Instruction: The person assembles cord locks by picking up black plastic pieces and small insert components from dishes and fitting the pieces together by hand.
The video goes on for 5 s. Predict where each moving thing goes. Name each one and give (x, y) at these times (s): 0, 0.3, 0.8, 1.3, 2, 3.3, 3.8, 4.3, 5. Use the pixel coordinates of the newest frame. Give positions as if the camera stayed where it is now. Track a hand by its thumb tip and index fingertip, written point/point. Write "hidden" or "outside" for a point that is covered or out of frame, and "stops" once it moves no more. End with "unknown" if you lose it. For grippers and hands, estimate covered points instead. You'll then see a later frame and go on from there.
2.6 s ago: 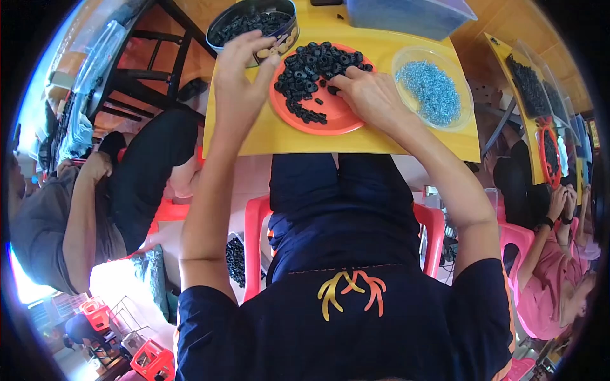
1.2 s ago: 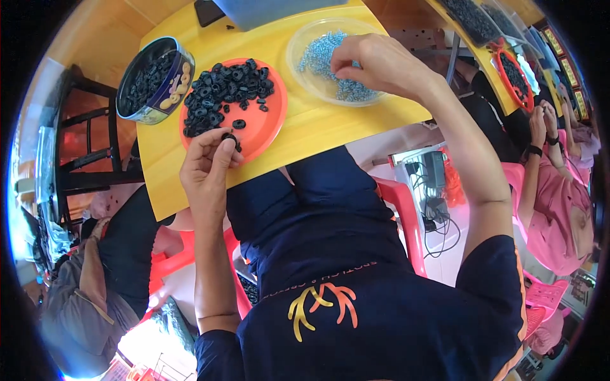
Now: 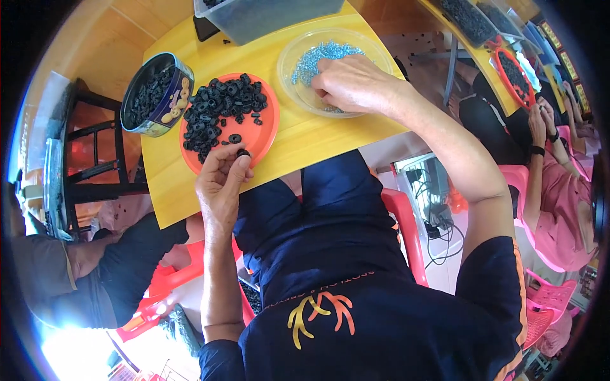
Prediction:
black oval cord lock housing: (243, 153) (246, 152) (245, 153) (244, 151) (260, 149) (244, 147) (245, 147) (262, 188) (249, 168)
left hand: (245, 158)/(241, 145) (247, 157)/(245, 144) (246, 158)/(243, 145) (247, 156)/(245, 142) (261, 155)/(260, 141) (243, 154)/(249, 136) (251, 157)/(241, 149) (263, 192)/(255, 185) (250, 177)/(247, 166)
right hand: (331, 93)/(330, 89) (328, 93)/(327, 88) (323, 84)/(323, 81) (320, 67)/(319, 70) (310, 86)/(306, 82) (254, 140)/(249, 126) (251, 144)/(253, 132) (268, 187)/(286, 180) (257, 118)/(262, 109)

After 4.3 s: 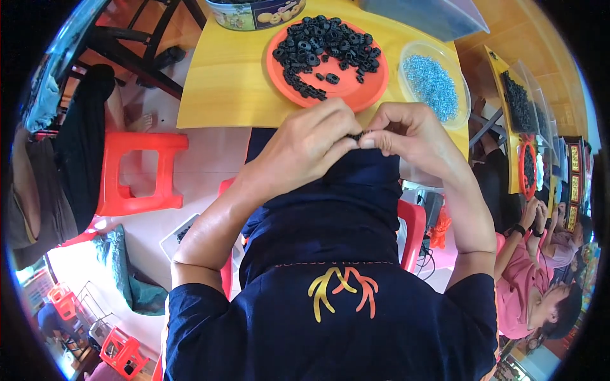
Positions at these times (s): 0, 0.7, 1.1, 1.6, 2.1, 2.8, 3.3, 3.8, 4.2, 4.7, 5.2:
black oval cord lock housing: (354, 138) (345, 113) (323, 94) (316, 92) (315, 95) (344, 88) (355, 87) (367, 88) (364, 90) (358, 111) (363, 134)
small black cord lock plunger: hidden hidden hidden hidden (344, 67) (357, 81) (368, 87) (375, 87) (371, 91) (364, 113) (365, 135)
left hand: (350, 142)/(353, 132) (342, 122)/(343, 110) (324, 100)/(322, 91) (315, 98)/(315, 91) (313, 100)/(313, 92) (344, 97)/(344, 86) (354, 95)/(354, 85) (366, 95)/(365, 86) (364, 98)/(360, 90) (355, 116)/(354, 107) (358, 139)/(359, 135)
right hand: (363, 141)/(377, 144) (373, 78)/(375, 74) (355, 83)/(360, 78) (365, 77)/(367, 72) (359, 74)/(353, 66) (368, 86)/(361, 74) (379, 94)/(372, 78) (386, 94)/(381, 81) (380, 97)/(375, 86) (376, 114)/(379, 110) (375, 139)/(382, 134)

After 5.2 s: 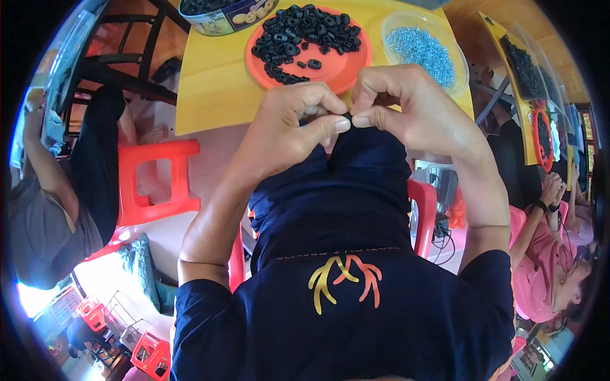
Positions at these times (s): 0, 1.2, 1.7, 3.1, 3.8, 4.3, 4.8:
black oval cord lock housing: (346, 116) (345, 73) (349, 88) (333, 77) (339, 74) (348, 76) (354, 84)
small black cord lock plunger: (349, 116) (350, 72) (355, 87) (339, 76) (349, 72) (356, 74) (362, 83)
left hand: (343, 122)/(343, 117) (339, 79)/(339, 73) (342, 94)/(345, 86) (333, 85)/(331, 77) (335, 82)/(333, 72) (343, 84)/(341, 73) (349, 91)/(347, 85)
right hand: (358, 119)/(366, 113) (355, 73)/(369, 79) (360, 91)/(372, 92) (345, 76)/(350, 84) (359, 75)/(352, 70) (366, 76)/(363, 73) (371, 89)/(375, 83)

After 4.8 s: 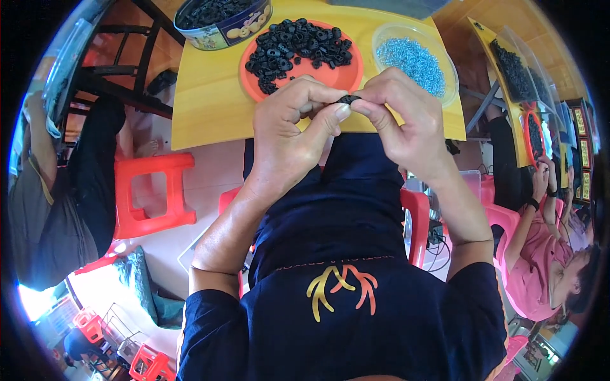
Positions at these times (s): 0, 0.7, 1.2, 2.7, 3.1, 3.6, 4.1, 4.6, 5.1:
black oval cord lock housing: (346, 99) (341, 108) (342, 84) hidden hidden hidden hidden hidden hidden
black oval cord lock housing: (306, 77) (306, 77) hidden (308, 75) (315, 65) (319, 102) (334, 126) (334, 115) (335, 103)
small black cord lock plunger: (354, 98) (346, 107) (352, 81) hidden hidden hidden hidden hidden hidden
left hand: (341, 106)/(339, 100) (336, 113)/(334, 107) (341, 88)/(341, 81) (255, 45)/(255, 39) (302, 80)/(304, 63) (312, 104)/(313, 96) (328, 129)/(334, 121) unknown
right hand: (362, 104)/(366, 97) (353, 107)/(359, 108) (370, 74)/(359, 83) (310, 76)/(313, 69) (323, 74)/(325, 63) (331, 111)/(332, 102) (393, 89)/(392, 83) (402, 83)/(401, 81) (411, 72)/(410, 71)

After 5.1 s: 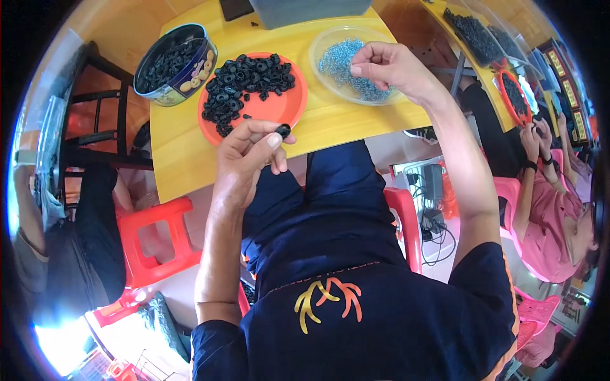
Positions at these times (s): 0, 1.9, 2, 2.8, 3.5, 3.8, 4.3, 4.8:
black oval cord lock housing: (283, 130) (241, 145) (240, 144) (269, 99) (282, 104) (288, 113) stops
small black cord lock plunger: (247, 116) hidden hidden (279, 94) (289, 100) (295, 111) (301, 111) (302, 109)
left hand: (275, 136)/(279, 128) (238, 152)/(241, 142) (237, 151)/(240, 141) (262, 105)/(266, 96) (282, 111)/(280, 102) (285, 117)/(286, 112) (289, 126)/(290, 114) (288, 122)/(288, 111)
right hand: (354, 74)/(355, 72) (257, 113)/(256, 103) (258, 113)/(257, 104) (289, 98)/(279, 87) (301, 104)/(296, 92) (308, 111)/(303, 102) (315, 117)/(300, 95) (314, 115)/(305, 100)

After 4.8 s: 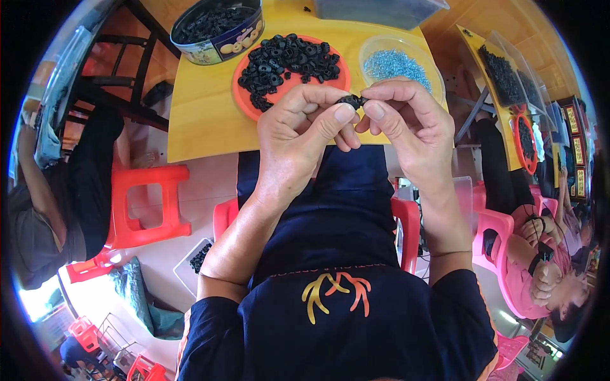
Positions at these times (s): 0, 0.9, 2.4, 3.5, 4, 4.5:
black oval cord lock housing: (350, 102) (347, 123) (321, 89) hidden hidden hidden
small black cord lock plunger: (362, 100) (353, 123) hidden hidden hidden hidden
left hand: (346, 108)/(345, 98) (344, 125)/(342, 119) (312, 92)/(313, 86) (269, 74)/(271, 59) (300, 81)/(305, 71) (311, 83)/(315, 78)
right hand: (373, 109)/(368, 92) (360, 125)/(367, 122) (331, 92)/(333, 92) (388, 83)/(388, 77) (408, 71)/(398, 65) (411, 78)/(399, 70)

